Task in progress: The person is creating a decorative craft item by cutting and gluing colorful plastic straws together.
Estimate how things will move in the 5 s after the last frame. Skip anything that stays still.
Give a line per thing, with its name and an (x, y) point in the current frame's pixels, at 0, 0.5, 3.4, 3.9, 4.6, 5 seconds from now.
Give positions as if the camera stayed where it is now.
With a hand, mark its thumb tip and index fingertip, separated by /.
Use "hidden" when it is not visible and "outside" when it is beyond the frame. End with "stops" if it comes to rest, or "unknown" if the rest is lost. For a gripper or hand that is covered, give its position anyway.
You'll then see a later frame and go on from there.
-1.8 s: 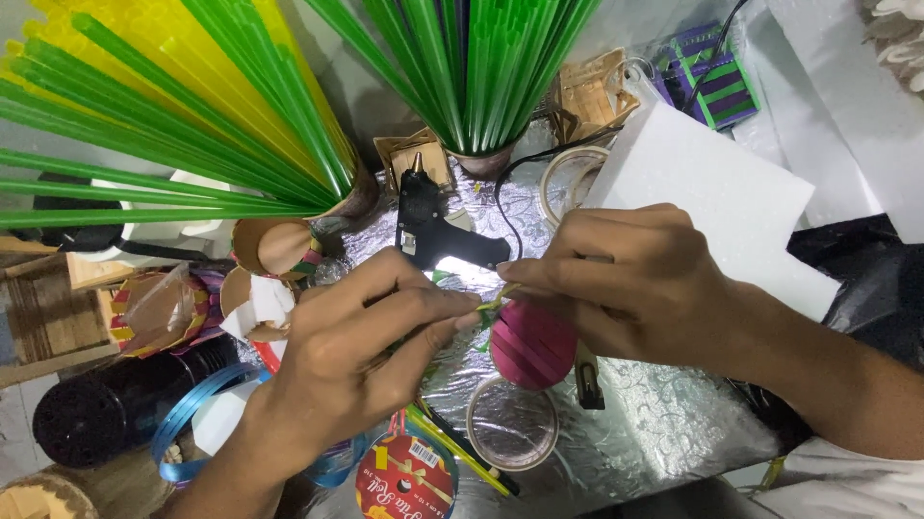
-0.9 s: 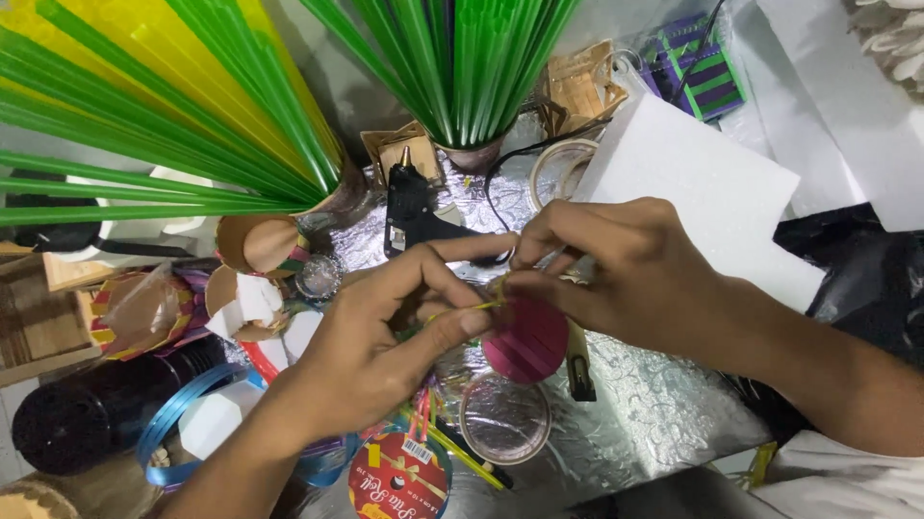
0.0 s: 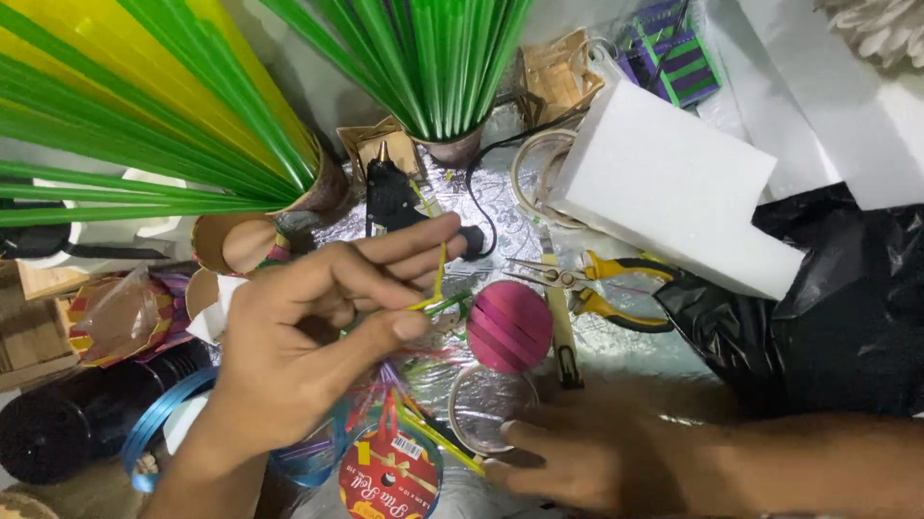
multicolored straw flower: (393, 372) (379, 376) (324, 375) (342, 362) (346, 378) (326, 389)
thin yellow straw strip: (439, 245) (427, 240) (384, 234) (395, 231) (401, 243) (386, 243)
left hand: (422, 319)/(419, 307) (407, 314)/(405, 309) (373, 323)/(365, 315) (386, 322)/(374, 307) (389, 324)/(381, 315) (378, 332)/(365, 321)
right hand: (526, 496)/(487, 468) (514, 452)/(494, 444) unknown

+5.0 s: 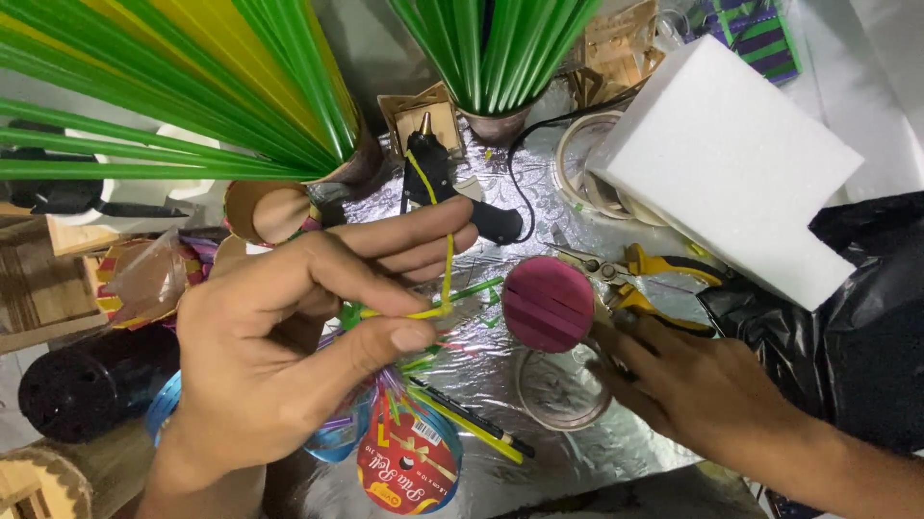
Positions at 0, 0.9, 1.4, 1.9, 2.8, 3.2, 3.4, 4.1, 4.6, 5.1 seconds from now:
multicolored straw flower: (375, 378) (342, 399) (396, 342) (423, 339) (450, 319) (445, 313) (444, 311) (466, 296) stops
thin yellow straw strip: (445, 223) (392, 227) (466, 220) (438, 198) (436, 194) (436, 192) (435, 190) (443, 196) (447, 196) (456, 194)
cream utility knife: (602, 324) (786, 385) (724, 179) (610, 255) (594, 287) (582, 276) (584, 275) (590, 292) stops
left hand: (432, 321)/(417, 307) (383, 344)/(349, 326) (472, 320)/(463, 317) (454, 296)/(444, 285) (452, 306)/(431, 312) (457, 297)/(439, 304) (457, 288)/(429, 302) (437, 306)/(415, 328) stops
right hand: (595, 368)/(585, 326) (824, 468)/(789, 372) (739, 241)/(740, 200) (623, 280)/(616, 244) (704, 273)/(620, 273) (719, 267)/(615, 259) (729, 280)/(621, 268) (746, 323)/(633, 286) (742, 316)/(631, 289) (724, 282)/(616, 272)

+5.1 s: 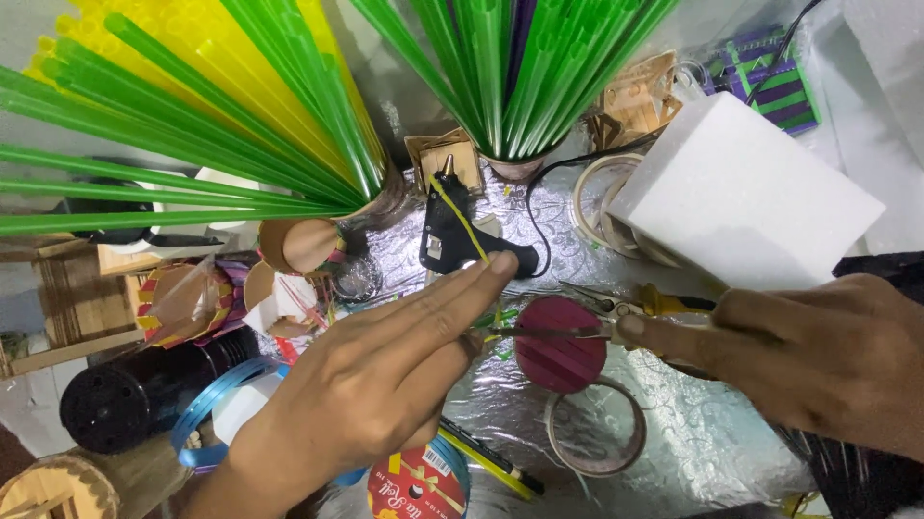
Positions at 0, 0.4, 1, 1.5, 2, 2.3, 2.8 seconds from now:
multicolored straw flower: (484, 340) (477, 335) (478, 342) (464, 373) (449, 404) (441, 421) (456, 409)
thin yellow straw strip: (475, 242) (465, 236) (436, 210) (513, 265) hidden hidden hidden
cream utility knife: (599, 333) (629, 324) (661, 295) (576, 267) stops
left hand: (451, 352)/(428, 370) (439, 346)/(421, 368) (470, 344)/(422, 356) (500, 411)/(488, 424) (502, 430)/(501, 418) (511, 372)/(517, 344) (518, 362)/(522, 343)
right hand: (738, 331)/(629, 316) (779, 360)/(674, 324) (707, 363)/(682, 279) (592, 341)/(559, 324) (600, 368)/(582, 353) (618, 335)/(590, 294) (538, 371)/(543, 342)

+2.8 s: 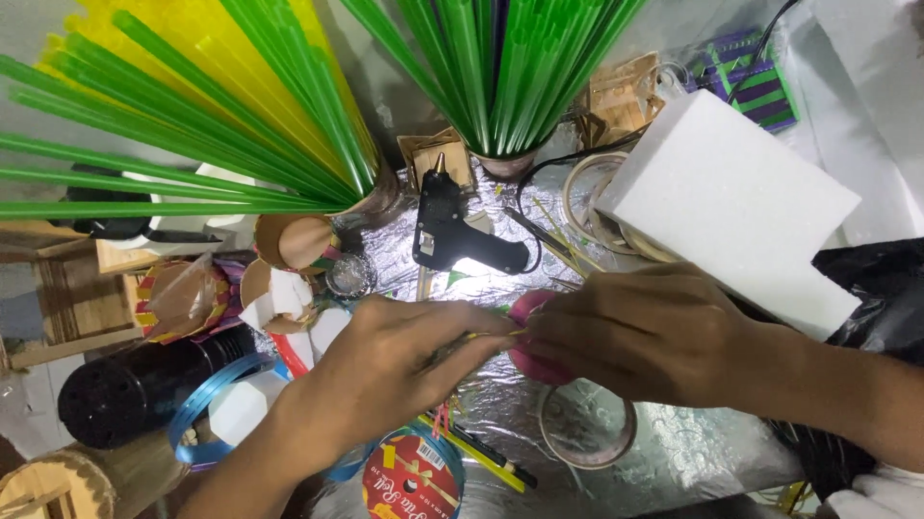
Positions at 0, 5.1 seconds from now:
multicolored straw flower: (445, 396) (460, 378)
left hand: (505, 351)/(509, 332) (532, 376)/(551, 358)
right hand: (524, 360)/(528, 330) (829, 353)/(813, 370)

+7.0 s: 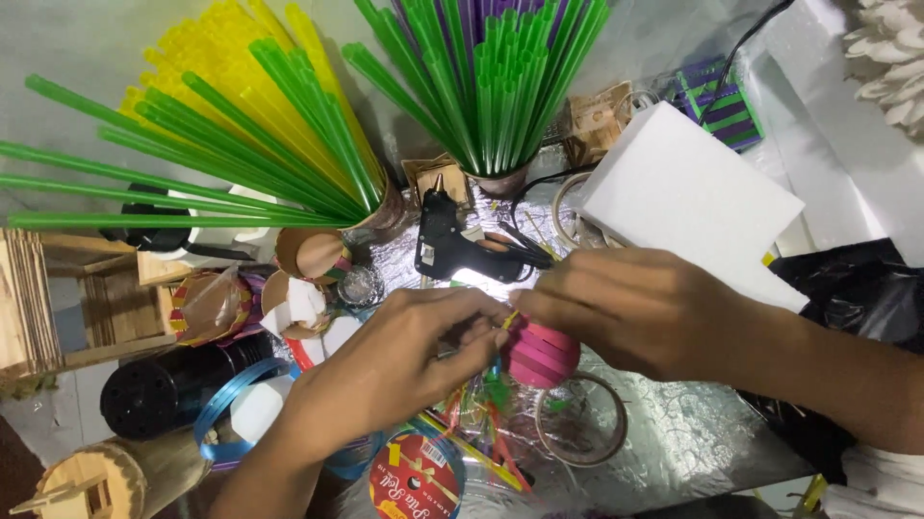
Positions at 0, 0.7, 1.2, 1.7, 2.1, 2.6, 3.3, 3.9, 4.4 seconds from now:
multicolored straw flower: (491, 389) (505, 205) (413, 226) (427, 276) (393, 296) (394, 292) (367, 275) (376, 273) (363, 300)
left hand: (500, 335)/(504, 336) (485, 293)/(473, 257) (494, 318)/(485, 291) (500, 338)/(511, 313) (496, 318)/(518, 310) (478, 323)/(493, 295) (474, 294)/(476, 276) (467, 293)/(478, 284) (449, 330)/(466, 293)
right hand: (555, 318)/(521, 299) (514, 317)/(508, 311) (511, 317)/(509, 304) (519, 331)/(525, 341) (511, 332)/(502, 316) (503, 345)/(500, 327) (507, 323)/(503, 304) (512, 324)/(506, 319) (513, 327)/(510, 312)

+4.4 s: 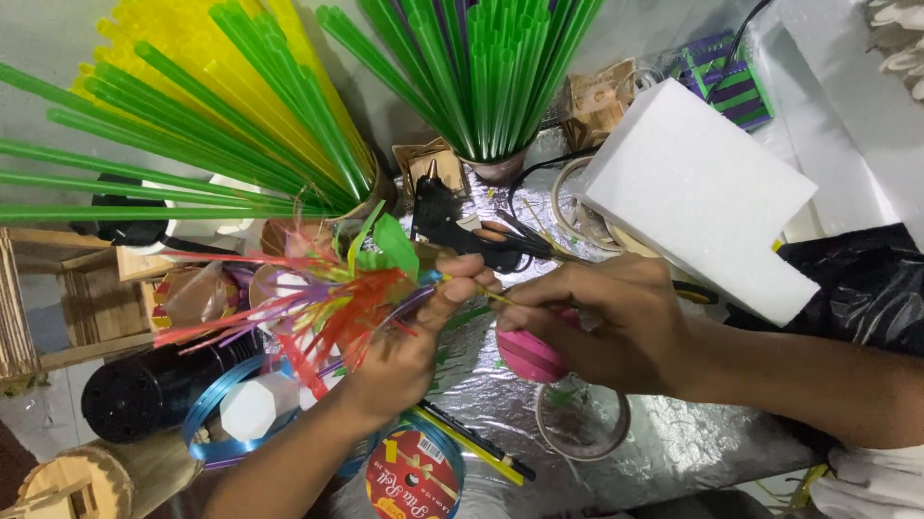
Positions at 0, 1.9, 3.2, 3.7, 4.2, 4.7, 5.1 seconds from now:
multicolored straw flower: (354, 296) (346, 269) (540, 246) (570, 225) (464, 261) (488, 263) (477, 258)
left hand: (445, 325)/(463, 286) (471, 333)/(501, 285) (508, 303)/(504, 271) (454, 273)/(435, 293) (455, 282)/(466, 262) (466, 287)/(476, 258) (469, 280)/(473, 265)
right hand: (514, 323)/(510, 306) (523, 308)/(527, 282) (529, 304)/(540, 262) (529, 290)/(526, 270) (545, 309)/(587, 221) (545, 301)/(560, 260) (543, 332)/(551, 288)

